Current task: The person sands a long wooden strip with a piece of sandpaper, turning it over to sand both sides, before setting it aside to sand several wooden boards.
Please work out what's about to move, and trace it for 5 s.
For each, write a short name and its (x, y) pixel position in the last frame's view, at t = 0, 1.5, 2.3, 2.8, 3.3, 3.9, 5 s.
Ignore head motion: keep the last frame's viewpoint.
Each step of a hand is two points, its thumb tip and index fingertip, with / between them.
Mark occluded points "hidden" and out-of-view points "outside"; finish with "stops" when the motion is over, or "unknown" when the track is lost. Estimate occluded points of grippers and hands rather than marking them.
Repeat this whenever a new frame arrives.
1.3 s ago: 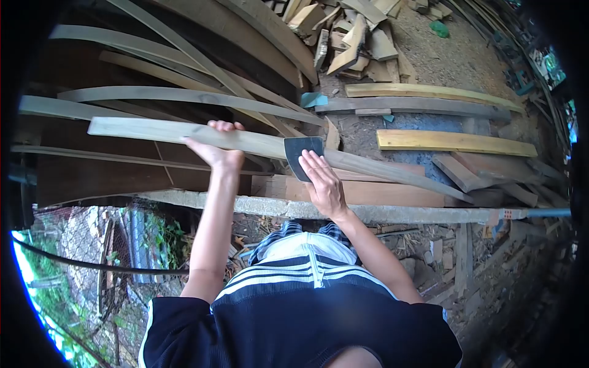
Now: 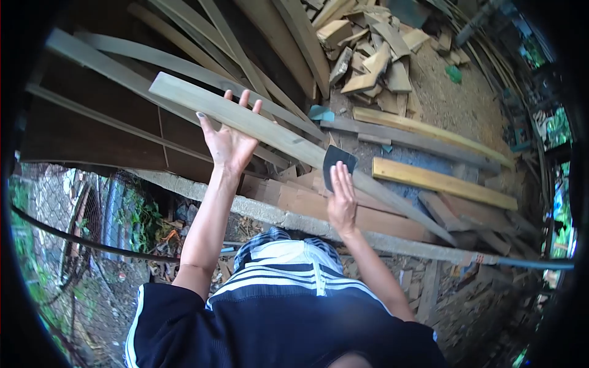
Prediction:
long curved wooden strip: (299, 147) (289, 143) (334, 155) (342, 160) (330, 157) (308, 154) (417, 167)
dark sandpaper sheet: (339, 166) (321, 152) (342, 159) (363, 174) (375, 176) (331, 149) (438, 194)
left hand: (197, 113)/(232, 90) (215, 107)/(236, 90) (225, 89)/(245, 75) (211, 94)/(246, 74) (217, 93)/(246, 88) (238, 98)/(251, 103) outside/(254, 4)
right hand: (335, 189)/(330, 165) (317, 176)/(310, 151) (340, 183)/(344, 162) (353, 190)/(366, 175) (363, 193)/(376, 176) (323, 165)/(324, 149) (444, 204)/(448, 194)

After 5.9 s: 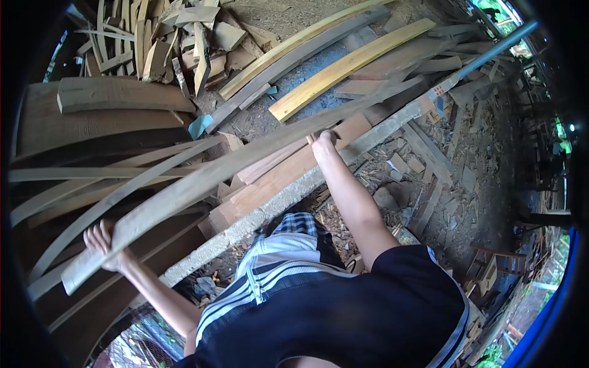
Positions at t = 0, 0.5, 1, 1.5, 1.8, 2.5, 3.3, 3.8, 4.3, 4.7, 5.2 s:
long curved wooden strip: (235, 164) (198, 169) (157, 204) (142, 217) (161, 204) (166, 189) (218, 154) (201, 137) (186, 139) (171, 141) (186, 104)
dark sandpaper sheet: (329, 135) (308, 120) (249, 145) (158, 201) (89, 260) (187, 171) (254, 130) (297, 108) (228, 115) (242, 116) (254, 89)
left hand: (82, 242)/(92, 249) (88, 240)/(91, 213) (95, 244)/(90, 219) (98, 240)/(95, 217) (116, 231)/(111, 210) (91, 248)/(97, 196) (41, 258)/(37, 234) unknown
right hand: (330, 125)/(321, 125) (306, 129)/(307, 122) (245, 167)/(239, 151) (171, 220)/(151, 212) (103, 272)/(93, 265) (196, 191)/(192, 174) (326, 132)/(303, 136) (292, 127)/(291, 109) (241, 142)/(239, 121) (244, 141)/(244, 120) (259, 109)/(263, 93)

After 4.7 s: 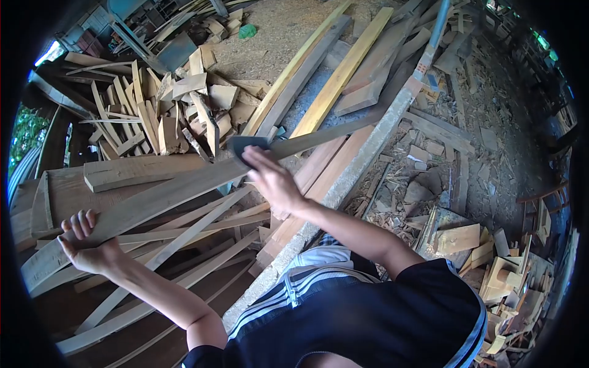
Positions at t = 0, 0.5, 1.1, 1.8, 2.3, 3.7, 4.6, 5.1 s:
long curved wooden strip: (198, 181) (201, 146) (231, 127) (196, 134) (241, 128) (294, 111) (311, 89) (308, 91)
dark sandpaper sheet: (248, 150) (250, 127) (268, 120) (225, 139) (287, 129) (314, 148) (318, 156) (324, 164)
left hand: (59, 234)/(67, 231) (128, 149)/(136, 135) (122, 138)/(145, 120) unknown
right hand: (256, 169)/(252, 153) (259, 140)/(258, 128) (274, 138)/(272, 124) (228, 155)/(225, 143) (287, 140)/(285, 134) (310, 150)/(312, 147) (318, 156)/(317, 160) (321, 164)/(321, 169)

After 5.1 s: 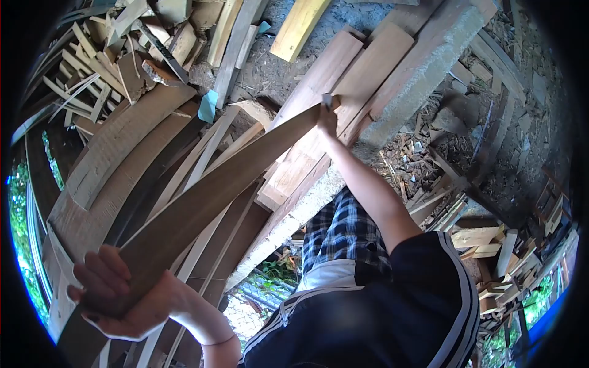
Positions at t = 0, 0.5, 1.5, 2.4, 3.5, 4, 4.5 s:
long curved wooden strip: (216, 189) (195, 175) (145, 235) (187, 189) stops
dark sandpaper sheet: (327, 101) (291, 131) (217, 222) (289, 230) (383, 47) stops
wide pinkish wooden board: (313, 85) (313, 85) (313, 85) (313, 85) (313, 85) (320, 92) (323, 94)
left hand: (91, 313)/(100, 300) (100, 309)/(99, 295) (129, 334)/(127, 327) (137, 257)/(137, 254) (317, 107)/(299, 94) (321, 87)/(302, 80) (318, 100)/(311, 95)
right hand: (321, 105)/(322, 107) (289, 151)/(290, 131) (219, 231)/(231, 222) (283, 234)/(291, 225) (390, 62)/(391, 54) (387, 61)/(388, 55) (389, 60)/(395, 62)

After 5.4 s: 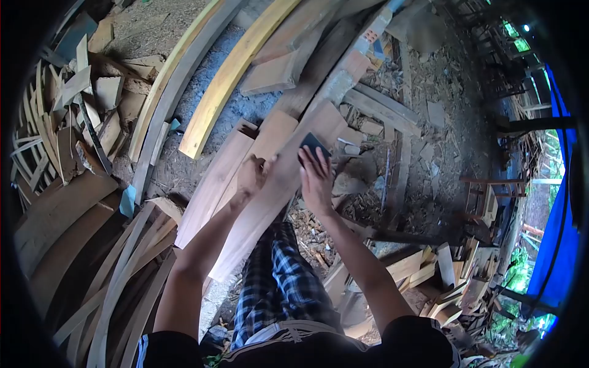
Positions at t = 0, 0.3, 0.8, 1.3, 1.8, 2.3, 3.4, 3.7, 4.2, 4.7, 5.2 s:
dark sandpaper sheet: (314, 151) (306, 152) (275, 165) (291, 147) (309, 142) (248, 237) (283, 160) (285, 163) (294, 152) (255, 197) (244, 199)
wide pinkish wooden board: (281, 184) (275, 188) (270, 191) (277, 187) (271, 193) (263, 193) (269, 185) (271, 184) (275, 187) (269, 187) (262, 196)
left hand: (275, 163)/(265, 160) (259, 184)/(250, 174) (194, 238)/(204, 250) (191, 244)/(202, 256) (186, 246)/(200, 246) (195, 251)/(202, 246) (197, 253)/(205, 259) (197, 255)/(206, 250) (196, 258)/(202, 253) (198, 260)/(208, 257) (190, 263)/(201, 250)
right hand: (303, 169)/(302, 150) (291, 175)/(290, 154) (272, 186)/(265, 173) (297, 169)/(285, 155) (310, 170)/(300, 153) (261, 246)/(245, 241) (287, 180)/(278, 167) (292, 173)/(284, 155) (301, 173)/(288, 153) (273, 210)/(253, 198) (253, 215)/(242, 203)

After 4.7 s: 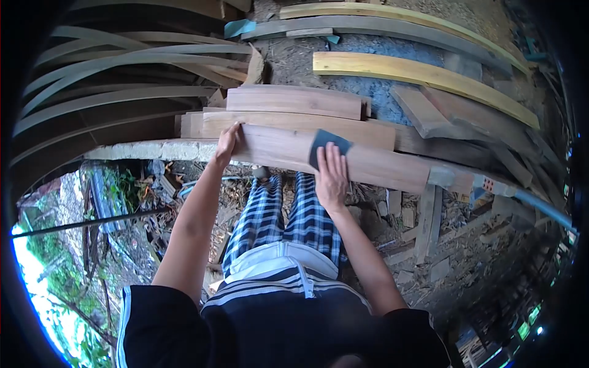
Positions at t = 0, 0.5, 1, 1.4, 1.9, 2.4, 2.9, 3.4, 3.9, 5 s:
dark sandpaper sheet: (329, 150) (323, 141) (347, 162) (336, 162) (392, 177) (419, 178) (427, 181) (416, 164) (311, 140) (375, 175)
right hand: (324, 170)/(329, 149) (312, 156)/(318, 141) (323, 166)/(333, 153) (318, 172)/(324, 159) (370, 176)/(383, 169) (400, 175)/(413, 171) (407, 176)/(419, 172) (400, 164)/(412, 159) (305, 157)/(309, 141) (350, 175)/(363, 165)

